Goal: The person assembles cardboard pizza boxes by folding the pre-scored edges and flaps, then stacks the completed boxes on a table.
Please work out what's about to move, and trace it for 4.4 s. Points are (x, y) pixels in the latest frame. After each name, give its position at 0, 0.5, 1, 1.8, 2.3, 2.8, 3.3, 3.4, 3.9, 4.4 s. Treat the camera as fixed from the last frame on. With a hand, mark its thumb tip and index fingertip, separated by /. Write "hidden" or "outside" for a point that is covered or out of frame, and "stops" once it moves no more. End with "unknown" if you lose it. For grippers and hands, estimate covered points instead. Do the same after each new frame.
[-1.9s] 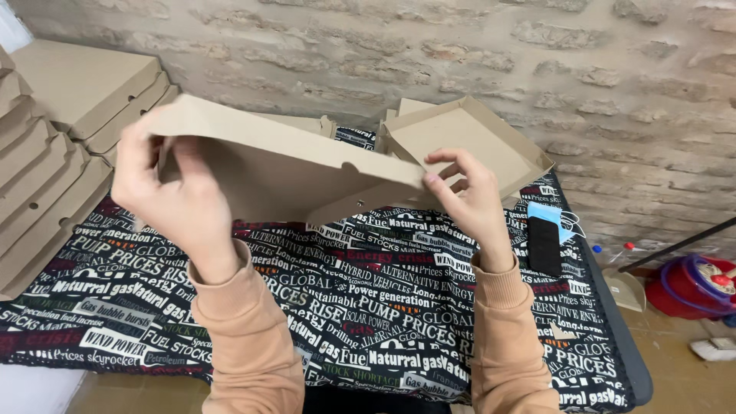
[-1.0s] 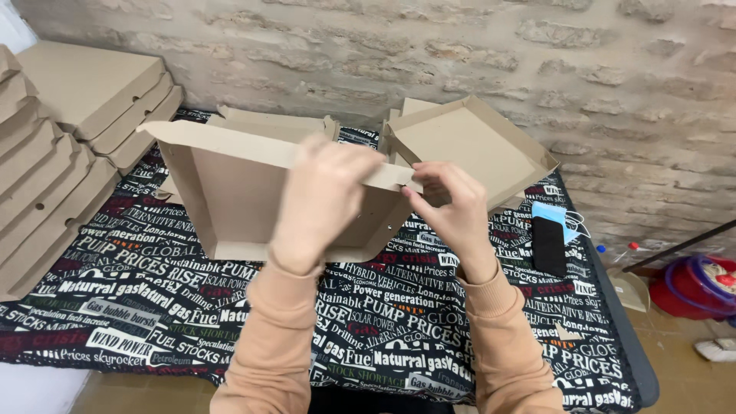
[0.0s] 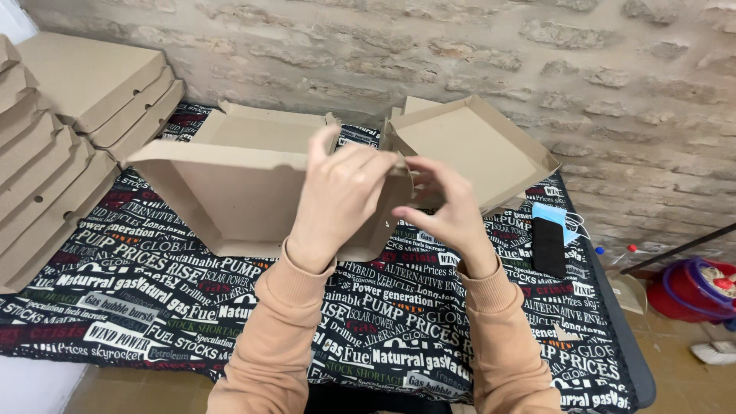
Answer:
brown cardboard pizza box lid: (274, 201) (306, 172) (331, 158) (363, 152) (243, 177) (237, 167) stops
left hand: (380, 175)/(398, 164) (304, 122)/(284, 76) (258, 125)/(208, 95) (290, 159)/(260, 138) (150, 208)/(183, 187) (223, 186)/(198, 186) (228, 197)/(186, 190) (225, 198)/(184, 193) (234, 207)/(198, 193) (257, 211)/(239, 193)
right hand: (391, 204)/(405, 162) (385, 213)/(387, 212) (428, 150)/(426, 145) (416, 164)/(419, 161) (285, 204)/(276, 210) (309, 286)/(304, 284) (334, 292)/(330, 290) stops

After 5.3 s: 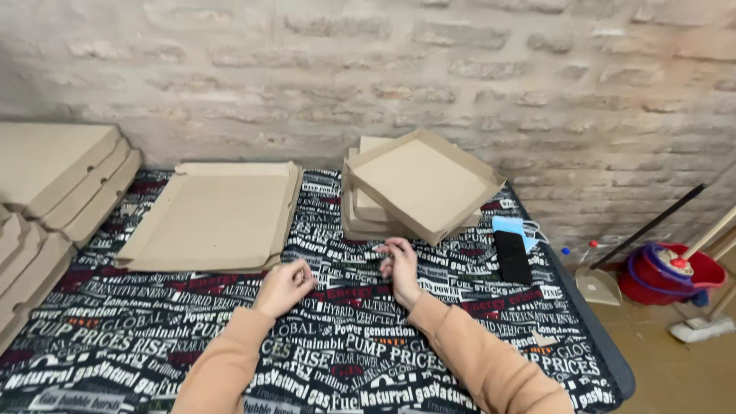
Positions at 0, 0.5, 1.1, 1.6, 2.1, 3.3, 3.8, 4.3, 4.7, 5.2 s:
brown cardboard pizza box tray: (425, 182) (423, 180) (379, 131) (280, 246) (266, 249) (262, 300) (295, 267) (290, 261) (254, 267) (256, 270)
left hand: (310, 281)/(306, 278) (305, 277)/(303, 274) (316, 251)/(319, 237) (336, 218)/(357, 206) (350, 212)/(367, 197) (386, 229)/(388, 218) (252, 213)/(284, 198) (271, 219)/(272, 175) (370, 223)/(371, 210) (359, 226)/(368, 215)
right hand: (390, 244)/(388, 241) (447, 214)/(449, 217) (440, 201)/(456, 171) (398, 237)/(379, 205) (385, 228)/(395, 201) (407, 207)/(401, 206) (398, 247)/(383, 224) (394, 216)/(401, 202) (383, 224)/(390, 213) (392, 217)/(395, 216)

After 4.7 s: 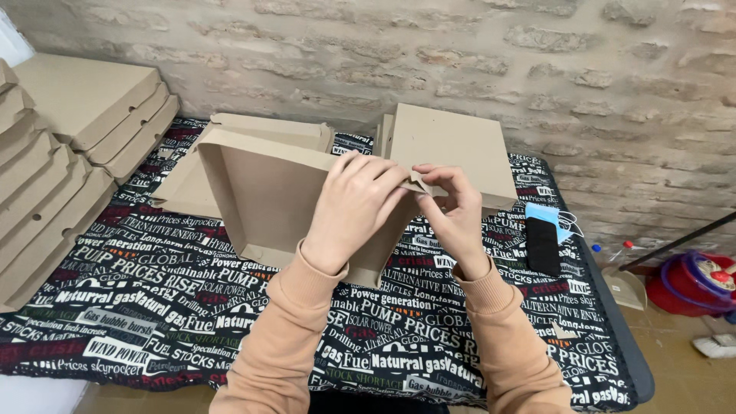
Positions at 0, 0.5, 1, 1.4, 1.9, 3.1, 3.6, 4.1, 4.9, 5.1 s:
brown cardboard pizza box tray: (301, 207) (303, 209) (334, 202) (335, 217) (324, 200) (287, 228) (286, 230) (268, 238) (302, 188) (329, 145)
left hand: (404, 189)/(407, 175) (392, 191)/(403, 180) (244, 153)/(259, 159) (302, 180)/(306, 124) (288, 162)/(331, 147) (396, 199)/(402, 185) (392, 202)/(403, 195) (375, 179)/(389, 171) (284, 144)/(291, 108) (278, 183)/(257, 151)
right hand: (417, 192)/(426, 181) (428, 185)/(431, 184) (460, 221)/(436, 179) (439, 182)/(443, 176) (417, 200)/(413, 182) (411, 191)/(414, 183) (428, 189)/(429, 186) (396, 223)/(397, 189) (382, 198)/(374, 191) (409, 171)/(405, 170)

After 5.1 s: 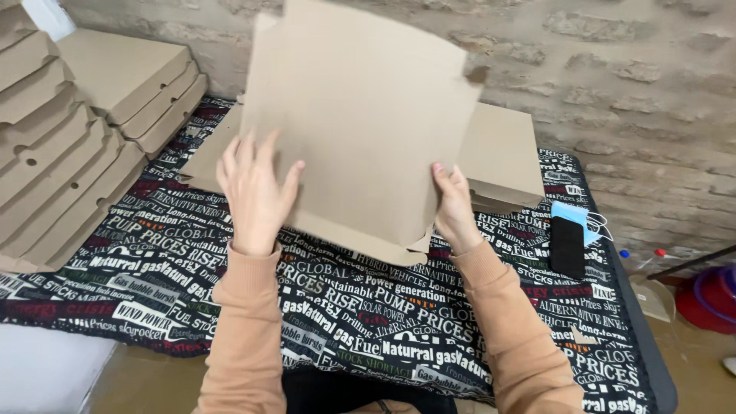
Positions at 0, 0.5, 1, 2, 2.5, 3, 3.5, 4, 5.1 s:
brown cardboard pizza box tray: (354, 129) (331, 152) (246, 131) (262, 155) (266, 152) (285, 123) stops
brown cardboard pizza box lid: (497, 149) (497, 149) (497, 149) (497, 149) (497, 149) (497, 149) (476, 133) (485, 135) (494, 116)
left hand: (301, 165)/(282, 132) (308, 200)/(297, 193) (234, 167)/(215, 163) (251, 195)/(226, 192) (264, 200)/(245, 189) (308, 209)/(308, 190) (324, 218)/(330, 208) stops
right hand: (433, 160)/(429, 159) (424, 165)/(422, 159) (365, 224)/(360, 216) (365, 234)/(359, 228) (365, 233)/(359, 228) (411, 204)/(406, 187) (480, 196)/(487, 155) (481, 196)/(480, 157) (519, 168)/(508, 138)

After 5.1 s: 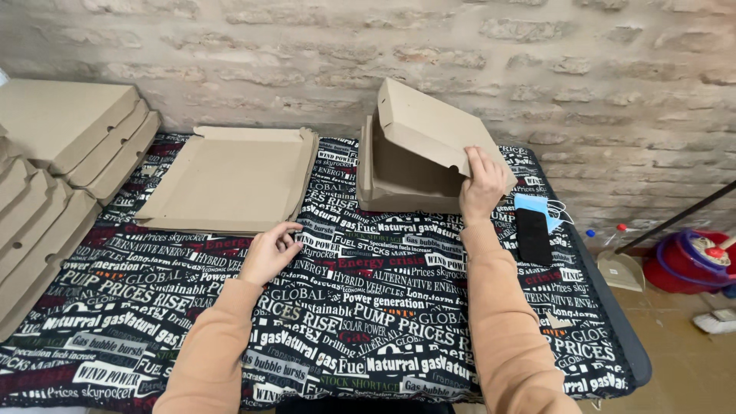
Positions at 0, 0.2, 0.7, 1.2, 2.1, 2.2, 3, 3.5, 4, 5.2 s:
brown cardboard pizza box lid: (443, 132) (439, 129) (449, 95) (395, 99) (273, 235) (273, 223) (283, 226) (280, 227) (326, 160) (290, 223)
left hand: (298, 246)/(303, 230) (300, 249)/(305, 235) (356, 253)/(355, 213) (338, 170)/(329, 164) (358, 182)/(376, 175) (358, 180)/(376, 177) (400, 199)/(398, 194) (353, 188)/(370, 178) (189, 141)/(155, 126) (396, 194)/(400, 183)
right hand: (479, 172)/(464, 146) (496, 161)/(479, 142) (523, 146)/(510, 127) (466, 151)/(476, 131) (379, 208)/(376, 189) (378, 219)/(379, 189) (423, 188)/(420, 188) (398, 221)/(398, 177) (435, 184)/(443, 155) (410, 191)/(417, 171)

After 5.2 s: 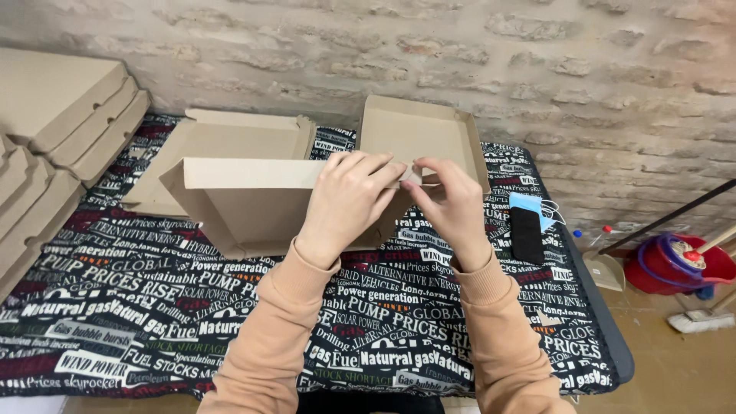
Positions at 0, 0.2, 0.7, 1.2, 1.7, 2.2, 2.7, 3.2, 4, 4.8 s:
brown cardboard pizza box lid: (287, 207) (290, 203) (286, 204) (321, 169) (279, 205) (282, 203) (279, 202) (300, 175) (323, 185) (361, 131)
left hand: (396, 182)/(401, 171) (397, 185)/(398, 165) (381, 184)/(395, 169) (207, 117)/(151, 86) (356, 174)/(375, 157) (394, 185)/(401, 169) (344, 169)/(368, 154) (175, 119)/(175, 119) (187, 114)/(195, 121) (224, 128)/(200, 118)
right hand: (410, 180)/(418, 160) (421, 171)/(415, 163) (436, 176)/(421, 177) (452, 173)/(445, 158) (406, 187)/(415, 165) (408, 175)/(411, 172) (397, 219)/(412, 148) (429, 176)/(429, 159) (438, 153)/(431, 153) (432, 137)/(425, 151)

